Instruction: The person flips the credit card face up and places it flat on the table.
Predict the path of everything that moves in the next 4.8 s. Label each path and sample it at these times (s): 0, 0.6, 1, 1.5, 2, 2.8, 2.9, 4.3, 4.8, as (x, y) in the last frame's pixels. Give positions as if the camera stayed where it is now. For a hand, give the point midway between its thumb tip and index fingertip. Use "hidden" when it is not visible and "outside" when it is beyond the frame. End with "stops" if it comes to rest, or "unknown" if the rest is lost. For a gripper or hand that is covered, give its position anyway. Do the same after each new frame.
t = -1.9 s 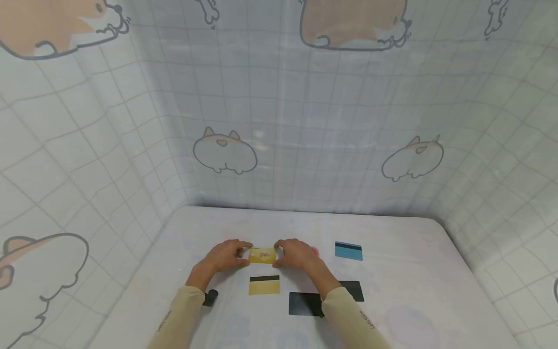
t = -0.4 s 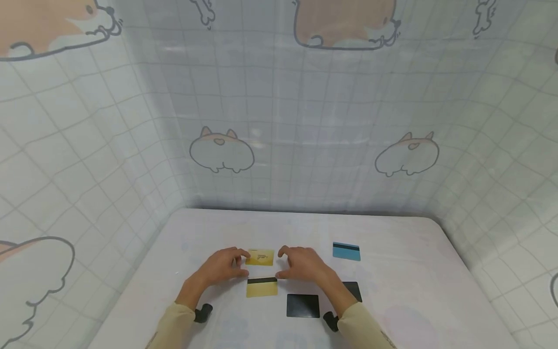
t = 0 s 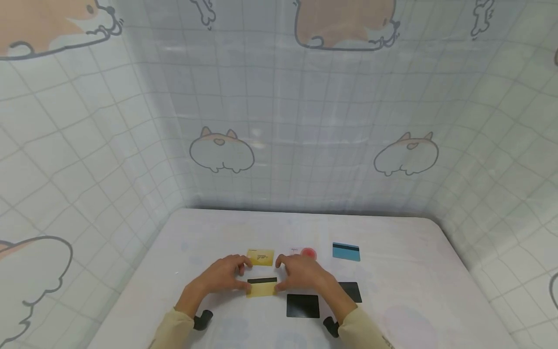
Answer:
gold VIP card: (262, 287) (262, 287) (267, 283) (269, 283) (268, 285) (268, 284) (268, 284) (269, 268) (268, 268)
right hand: (268, 281) (268, 287) (270, 287) (270, 286) (270, 288) (270, 287) (270, 287) (270, 267) (264, 266)

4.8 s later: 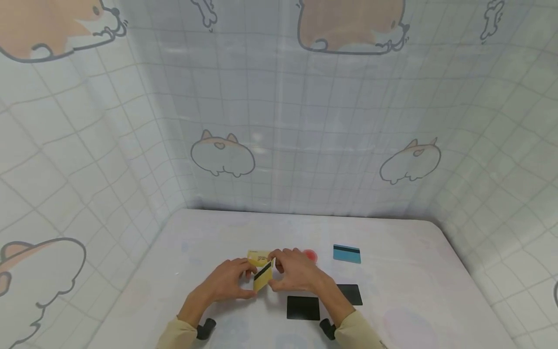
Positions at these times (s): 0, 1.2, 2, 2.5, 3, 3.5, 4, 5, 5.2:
gold VIP card: (263, 276) (264, 275) (265, 274) (264, 276) (263, 279) (261, 283) (259, 285) (260, 292) (260, 292)
left hand: (248, 288) (253, 287) (253, 282) (248, 286) (247, 284) (244, 287) (240, 289) (240, 297) (240, 298)
right hand: (261, 274) (255, 279) (256, 276) (253, 280) (252, 282) (249, 288) (252, 290) (259, 297) (260, 298)

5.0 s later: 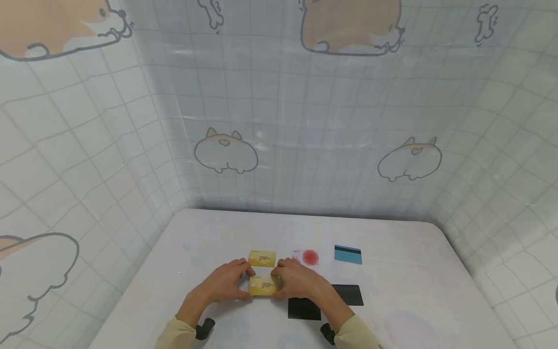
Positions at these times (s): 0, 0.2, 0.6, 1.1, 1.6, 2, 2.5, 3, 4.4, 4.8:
left hand: (245, 291) (245, 292) (247, 291) (246, 290) (247, 285) (248, 287) (247, 292) (250, 291) (290, 309) (291, 313)
right hand: (264, 291) (264, 291) (266, 291) (265, 290) (267, 286) (268, 288) (268, 294) (272, 292) (311, 310) (312, 314)

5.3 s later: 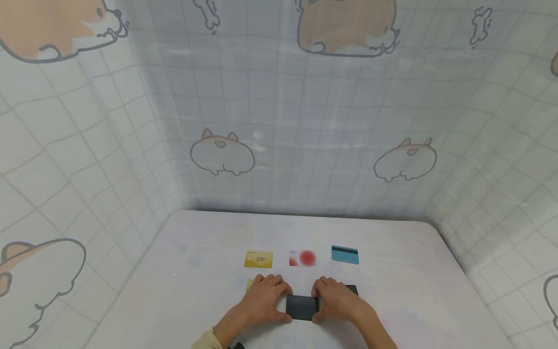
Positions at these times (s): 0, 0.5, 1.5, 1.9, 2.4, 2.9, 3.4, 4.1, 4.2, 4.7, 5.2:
black VIP card: (302, 307) (302, 307) (301, 300) (300, 297) (297, 295) (297, 296) (300, 295) stops
left hand: (284, 312) (284, 311) (282, 305) (280, 305) (281, 306) (284, 307) (284, 304) stops
right hand: (306, 313) (307, 313) (302, 307) (300, 303) (294, 297) (290, 298) (291, 298) (290, 300) stops

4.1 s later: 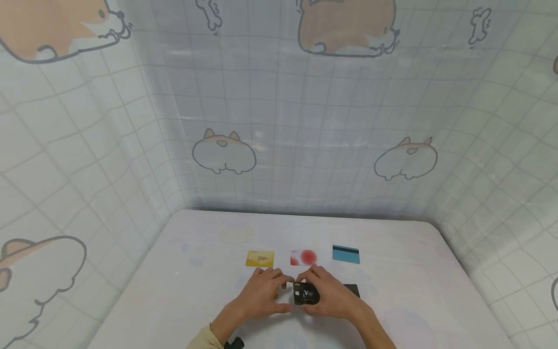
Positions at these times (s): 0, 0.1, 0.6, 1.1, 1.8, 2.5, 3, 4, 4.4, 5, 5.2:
left hand: (287, 299) (286, 299) (289, 301) (287, 301) (282, 303) (282, 303) (282, 302) (282, 301) (282, 301) (293, 290) (298, 291)
right hand: (292, 300) (291, 300) (292, 301) (293, 302) (299, 305) (299, 305) (299, 304) (298, 303) (298, 303) (311, 290) (319, 292)

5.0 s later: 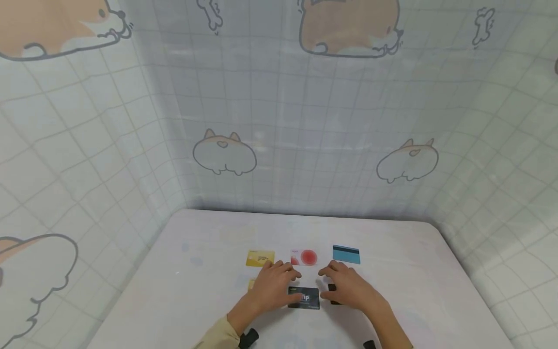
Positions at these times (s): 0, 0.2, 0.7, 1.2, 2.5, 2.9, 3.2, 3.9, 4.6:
left hand: (295, 291) (300, 292) (314, 299) (326, 308) (331, 308) (331, 306) (331, 304) (330, 308) (328, 313)
right hand: (313, 291) (321, 293) (334, 303) (345, 311) (351, 309) (350, 306) (348, 306) (346, 307) (344, 307)

